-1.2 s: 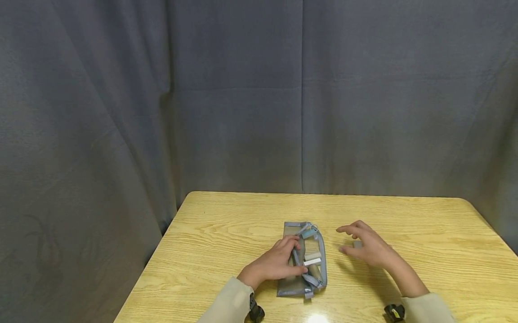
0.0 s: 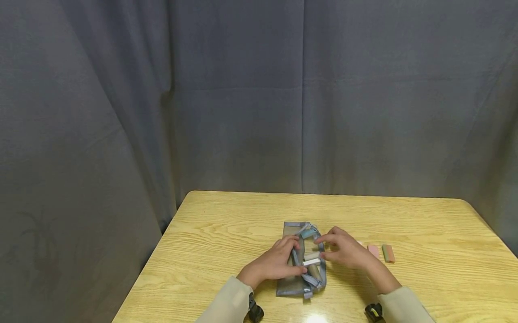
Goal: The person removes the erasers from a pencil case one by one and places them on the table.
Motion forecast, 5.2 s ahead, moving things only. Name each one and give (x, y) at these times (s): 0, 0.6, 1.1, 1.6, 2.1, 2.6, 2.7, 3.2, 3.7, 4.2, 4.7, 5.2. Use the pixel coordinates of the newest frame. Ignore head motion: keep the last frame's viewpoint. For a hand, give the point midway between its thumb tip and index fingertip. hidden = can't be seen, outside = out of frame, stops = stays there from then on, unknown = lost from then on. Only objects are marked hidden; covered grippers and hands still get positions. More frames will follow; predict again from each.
beige cylindrical eraser: (312, 256) (312, 256) (313, 255) (313, 255) (315, 254) (321, 251) (323, 251) (335, 251) (347, 254) (354, 257) (360, 262) (364, 268)
right hand: (314, 244) (313, 247) (314, 250) (315, 251) (317, 249) (325, 243) (327, 243) (337, 245) (348, 248) (356, 253) (363, 257) (366, 263)

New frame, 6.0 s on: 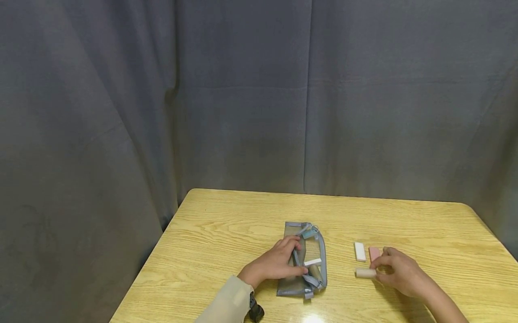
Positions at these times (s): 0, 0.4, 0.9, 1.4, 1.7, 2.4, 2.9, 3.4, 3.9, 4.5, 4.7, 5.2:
right hand: (367, 268) (365, 268) (357, 263) (350, 257) (344, 254) (333, 250) (328, 249) (321, 250) (318, 251) (316, 253) stops

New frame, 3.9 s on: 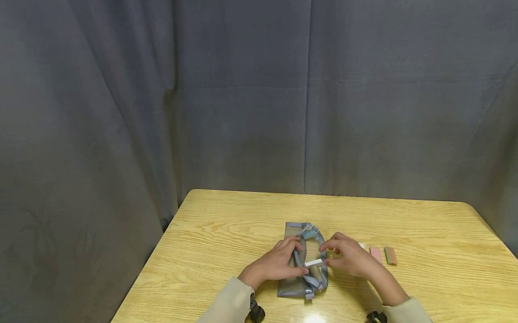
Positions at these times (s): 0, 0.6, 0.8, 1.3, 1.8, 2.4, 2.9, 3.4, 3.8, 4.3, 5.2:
white rectangular eraser: (313, 262) (313, 262) (313, 262) (314, 262) (313, 262) (313, 262) (315, 259) (318, 256) (325, 252) (337, 251) (359, 254)
right hand: (319, 252) (317, 254) (316, 256) (316, 257) (315, 257) (316, 258) (318, 253) (322, 247) (328, 245) (340, 245) (360, 247)

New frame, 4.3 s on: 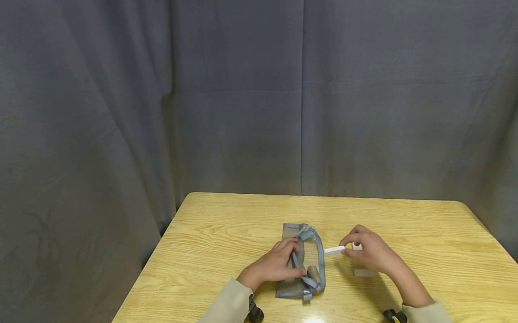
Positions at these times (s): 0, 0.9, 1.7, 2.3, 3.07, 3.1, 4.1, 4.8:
white rectangular eraser: (334, 250) (355, 253) (373, 259) (382, 265) (388, 270) (389, 270) (392, 277) (392, 276)
right hand: (337, 244) (357, 247) (374, 254) (383, 260) (389, 264) stops

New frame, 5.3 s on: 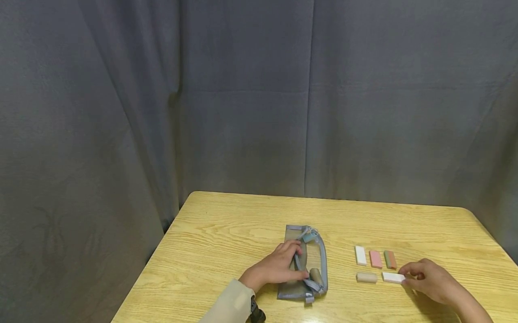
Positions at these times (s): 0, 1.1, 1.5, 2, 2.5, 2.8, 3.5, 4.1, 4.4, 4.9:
right hand: (392, 270) (391, 260) (379, 251) (361, 246) (343, 243) (332, 238) (319, 233) (315, 233) stops

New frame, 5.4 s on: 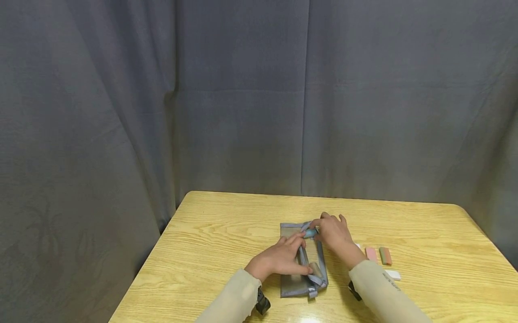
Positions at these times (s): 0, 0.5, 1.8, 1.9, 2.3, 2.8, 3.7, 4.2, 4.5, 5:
light blue eraser: (310, 233) (310, 234) (316, 237) (316, 237) (319, 237) (328, 245) (347, 262) (356, 272) (360, 277) (363, 286)
right hand: (310, 230) (311, 230) (321, 233) (321, 232) (323, 233) (331, 239) (347, 257) (356, 268) (360, 272) (364, 280)

